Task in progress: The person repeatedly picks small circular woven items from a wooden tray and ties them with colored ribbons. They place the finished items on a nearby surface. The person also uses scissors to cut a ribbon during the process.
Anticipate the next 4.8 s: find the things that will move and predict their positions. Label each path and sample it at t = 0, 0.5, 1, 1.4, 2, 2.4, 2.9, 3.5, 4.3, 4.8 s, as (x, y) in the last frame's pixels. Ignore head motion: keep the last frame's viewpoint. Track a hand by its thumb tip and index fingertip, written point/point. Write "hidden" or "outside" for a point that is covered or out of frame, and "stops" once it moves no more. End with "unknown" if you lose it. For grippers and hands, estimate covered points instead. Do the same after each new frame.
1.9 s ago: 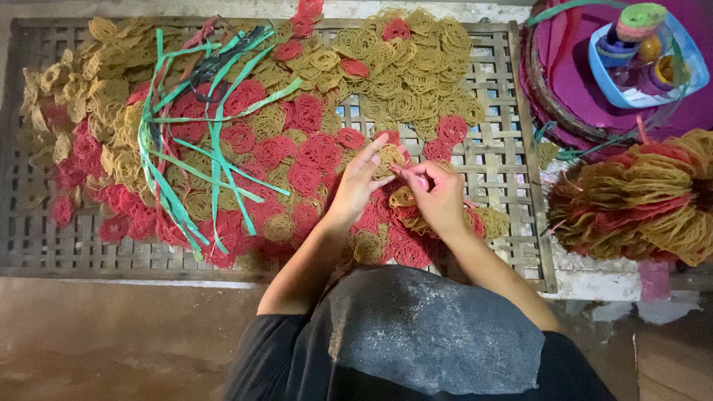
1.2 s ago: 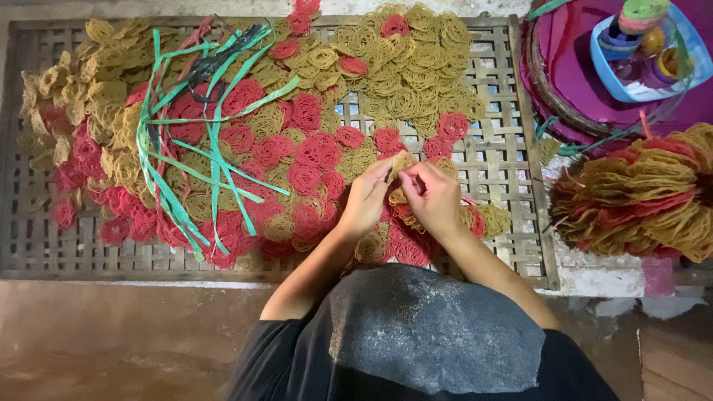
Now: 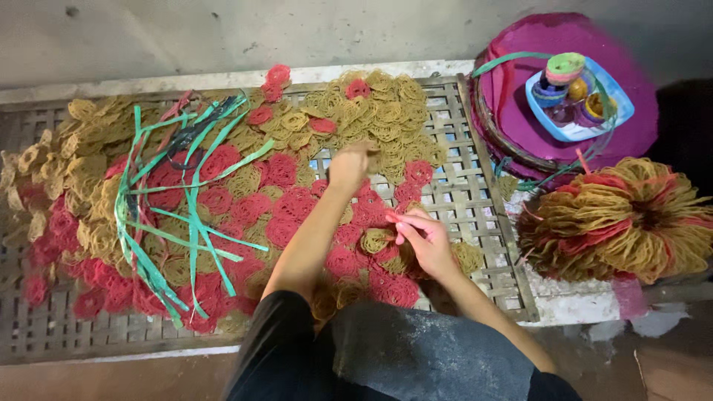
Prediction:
yellow woven disc: (365, 148) (371, 183) (381, 212) (369, 235) (374, 228) (373, 228) (370, 231) (371, 232) hidden hidden
yellow woven disc: hidden hidden hidden hidden (370, 179) (375, 182) (378, 188) (380, 191) (368, 208) (375, 230)
left hand: (375, 148)/(372, 138) (361, 194)/(369, 179) (371, 210)/(377, 202) (380, 177)/(392, 156) (361, 178)/(371, 166) (371, 194)/(381, 171) (372, 197)/(382, 176) (371, 201)/(380, 180) (357, 201)/(366, 188) (342, 157)/(353, 143)
right hand: (399, 226)/(389, 217) (390, 198)/(390, 199) (386, 212)/(386, 208) (384, 220)/(376, 223) (395, 203)/(388, 207) (390, 203)/(383, 208) (386, 204)/(378, 210) (384, 204)/(378, 211) (390, 199)/(391, 190) (393, 210)/(389, 212)

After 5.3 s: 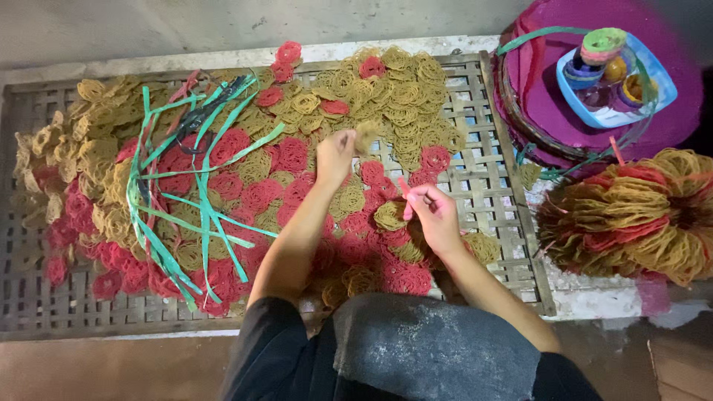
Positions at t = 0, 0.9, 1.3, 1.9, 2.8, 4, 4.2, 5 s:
yellow woven disc: (365, 136) (398, 183) (386, 216) (392, 215) hidden hidden hidden hidden
yellow woven disc: hidden hidden hidden (374, 163) (385, 179) (381, 223) (388, 217) (397, 207)
left hand: (355, 133)/(359, 144) (385, 186)/(393, 187) (391, 182)/(394, 167) (379, 166)/(370, 151) (376, 182)/(383, 167) (404, 139)/(406, 131) (404, 121)/(401, 117) (394, 130)/(392, 132)
right hand: (410, 196)/(407, 199) (398, 190)/(396, 194) (395, 195)/(393, 188) (420, 194)/(411, 196) (397, 194)/(398, 193) (396, 214)/(398, 201) (409, 205)/(409, 203) (421, 185)/(418, 184)

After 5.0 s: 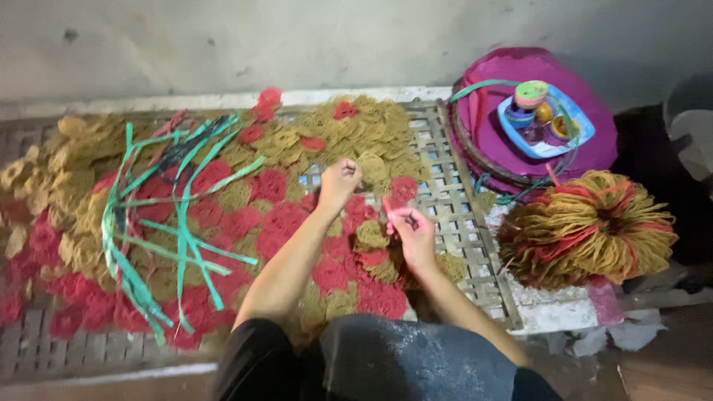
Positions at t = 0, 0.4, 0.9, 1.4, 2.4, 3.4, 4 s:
string of threaded yellow and red discs: (396, 265) (413, 265) (404, 270) stops
yellow woven disc: (371, 169) (345, 214) (345, 237) (346, 228) (354, 255) hidden hidden
left hand: (365, 165)/(364, 167) (336, 217)/(331, 216) (340, 237)/(333, 236) (341, 232)/(334, 231) (354, 236)/(357, 226) (311, 234)/(325, 224) (315, 248)/(329, 230)
right hand: (392, 212)/(389, 212) (362, 225)/(364, 229) (356, 248)/(359, 251) (354, 242)/(359, 242) (359, 240)/(357, 237) (338, 240)/(340, 242) (337, 241)/(339, 242)

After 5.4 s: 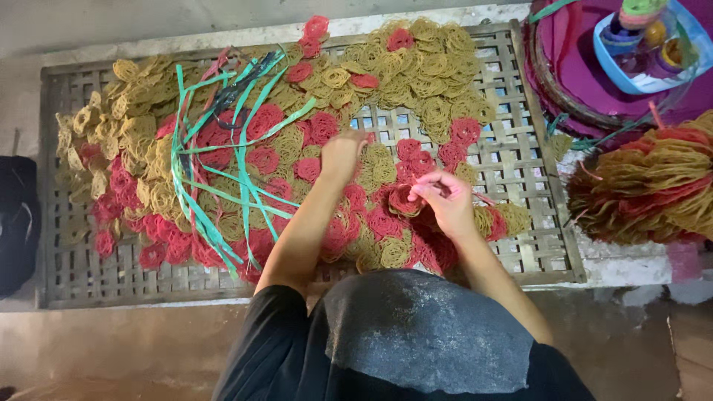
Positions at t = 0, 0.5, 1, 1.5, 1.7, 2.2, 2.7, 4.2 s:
string of threaded yellow and red discs: (474, 219) (467, 218) (466, 218) (464, 218) (464, 218) (463, 221) (441, 218) (450, 207)
red woven disc: hidden (380, 162) (391, 170) (395, 169) (400, 169) (396, 202) hidden hidden
left hand: (373, 133)/(373, 129) (367, 156)/(370, 149) (378, 162)/(383, 155) (380, 170)/(387, 162) (386, 175)/(396, 164) (390, 190)/(396, 178) (387, 208)/(391, 206) (364, 180)/(367, 177)
right hand: (418, 187)/(418, 183) (401, 173)/(398, 171) (395, 176)/(398, 176) (393, 179)/(398, 180) (397, 176)/(405, 166) (396, 192)/(394, 185) (436, 176)/(441, 164) (585, 223)/(596, 218)

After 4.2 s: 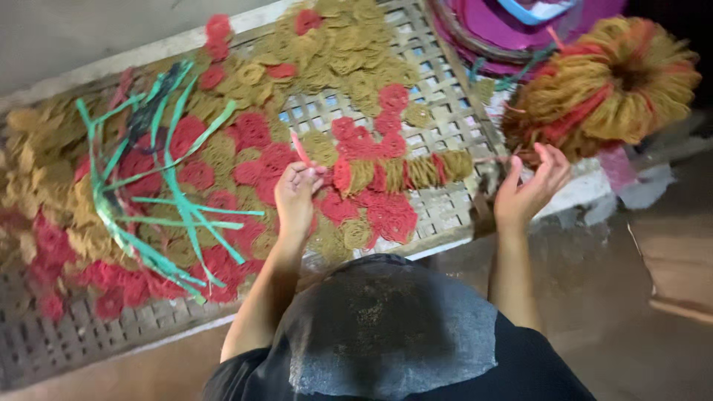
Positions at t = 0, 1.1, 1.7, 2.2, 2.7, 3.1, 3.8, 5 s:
string of threaded yellow and red discs: (401, 174) (418, 163) (414, 166) stops
yellow woven disc: hidden hidden (315, 166) (322, 162) (322, 163) (323, 168) (347, 175) hidden
left hand: (311, 169)/(313, 165) (335, 179)/(322, 154) (301, 166)/(316, 156) (313, 170)/(319, 154) (318, 174)/(324, 157) (318, 176)/(322, 159) (331, 136)/(334, 121) (318, 152)/(321, 136)
right hand: (521, 156)/(529, 149) (378, 160)/(374, 152) (333, 170)/(334, 172) (331, 170)/(335, 171) (325, 173)/(330, 169) (326, 167)/(324, 159) (348, 157)/(342, 157) (337, 155)/(341, 151)

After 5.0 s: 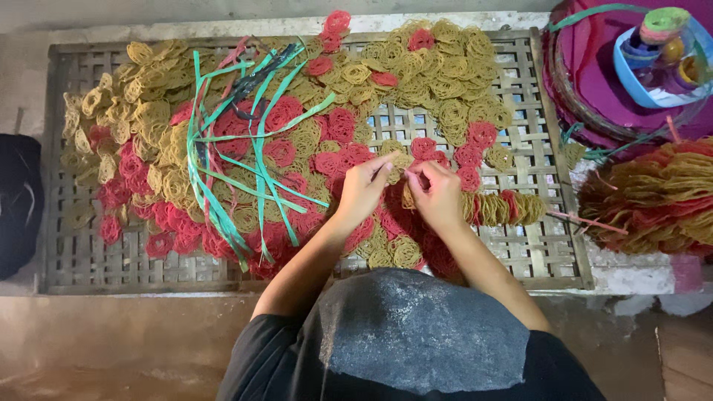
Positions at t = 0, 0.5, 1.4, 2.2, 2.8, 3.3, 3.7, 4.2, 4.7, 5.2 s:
yellow woven disc: (399, 165) (401, 168) (403, 192) hidden hidden hidden hidden hidden hidden hidden
left hand: (390, 166)/(396, 152) (390, 174)/(403, 159) (398, 165)/(406, 158) (399, 191)/(391, 189) (410, 190)/(412, 195) (410, 182)/(415, 182) (391, 171)/(402, 152) (403, 175)/(407, 171) (406, 167)/(401, 174) (385, 148)/(390, 140)
right hand: (408, 174)/(412, 172) (404, 173)/(411, 173) (416, 184)/(412, 181) (406, 194)/(410, 185) (407, 204)/(411, 191) (409, 203)/(411, 189) (418, 184)/(409, 184) (412, 174)/(403, 175) (414, 174)/(415, 171) (428, 174)/(429, 174)

